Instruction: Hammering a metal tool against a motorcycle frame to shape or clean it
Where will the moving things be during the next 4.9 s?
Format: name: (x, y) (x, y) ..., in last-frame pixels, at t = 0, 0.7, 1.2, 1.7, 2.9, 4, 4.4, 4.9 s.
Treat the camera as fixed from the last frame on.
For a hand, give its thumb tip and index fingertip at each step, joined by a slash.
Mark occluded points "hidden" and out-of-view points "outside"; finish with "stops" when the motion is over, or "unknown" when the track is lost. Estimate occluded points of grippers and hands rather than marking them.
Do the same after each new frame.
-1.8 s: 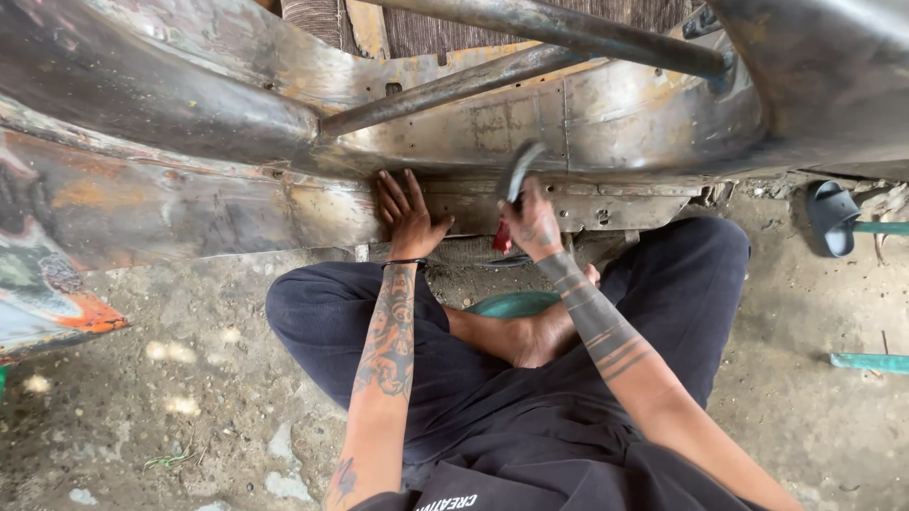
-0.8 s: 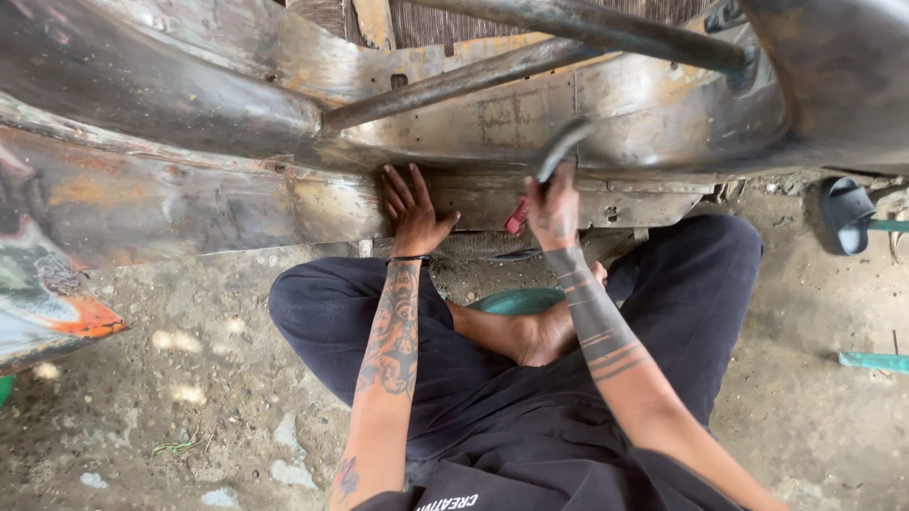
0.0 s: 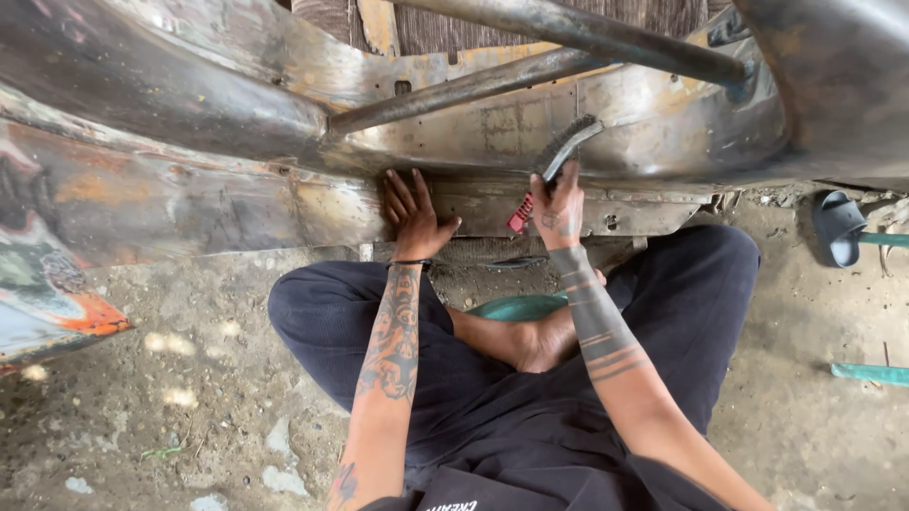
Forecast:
wire brush with red handle: (548, 169) (556, 163) (545, 175) (548, 170) (540, 173) (553, 168) (548, 184) (575, 185)
right hand: (532, 179)/(545, 173) (544, 169)/(556, 159) (530, 182)/(543, 173) (532, 179)/(548, 168) (521, 180)/(537, 171) (535, 173)/(551, 169) (533, 190)/(548, 184) (562, 191)/(581, 186)

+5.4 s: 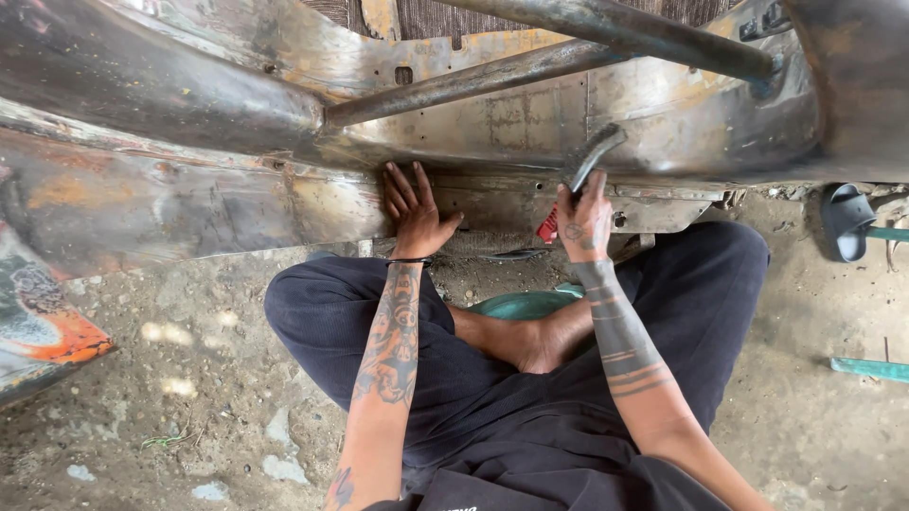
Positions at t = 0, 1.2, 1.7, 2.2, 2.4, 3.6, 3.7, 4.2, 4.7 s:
wire brush with red handle: (577, 182) (573, 181) (571, 185) (569, 187) (550, 185) (544, 183) stops
right hand: (564, 186)/(579, 180) (559, 188)/(577, 181) (561, 191)/(577, 186) (557, 195)/(576, 186) (538, 190)/(553, 181) (535, 188)/(547, 179) (536, 190)/(551, 180) (521, 188)/(539, 177) (525, 187)/(543, 178)

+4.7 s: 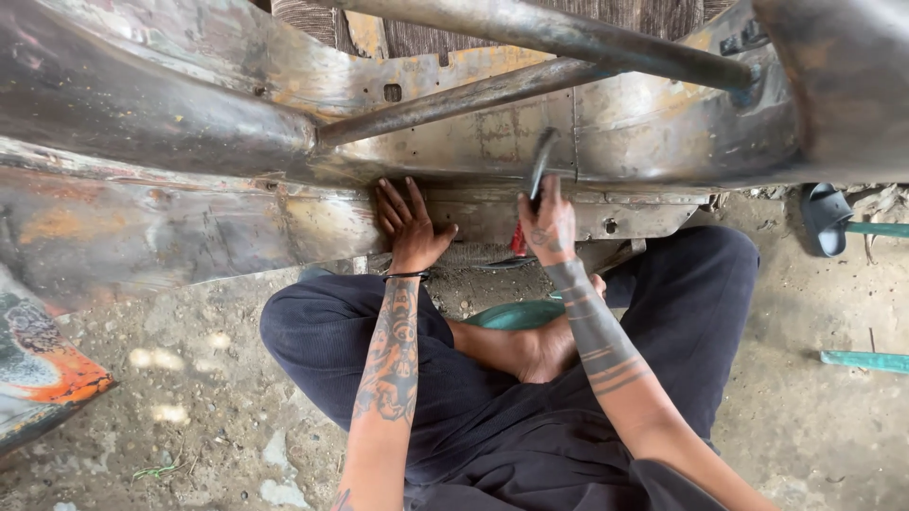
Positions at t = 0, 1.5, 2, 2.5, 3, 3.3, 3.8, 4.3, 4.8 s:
wire brush with red handle: (534, 190) (592, 182) (572, 185) (566, 192) (554, 193) (561, 188) (552, 194) (538, 192) (569, 172)
right hand: (516, 198)/(533, 188) (573, 185)/(589, 179) (550, 187)/(571, 184) (542, 195)/(563, 190) (535, 194)/(553, 188) (547, 188)/(565, 187) (535, 187)/(554, 187) (525, 192)/(545, 188) (548, 171)/(566, 169)

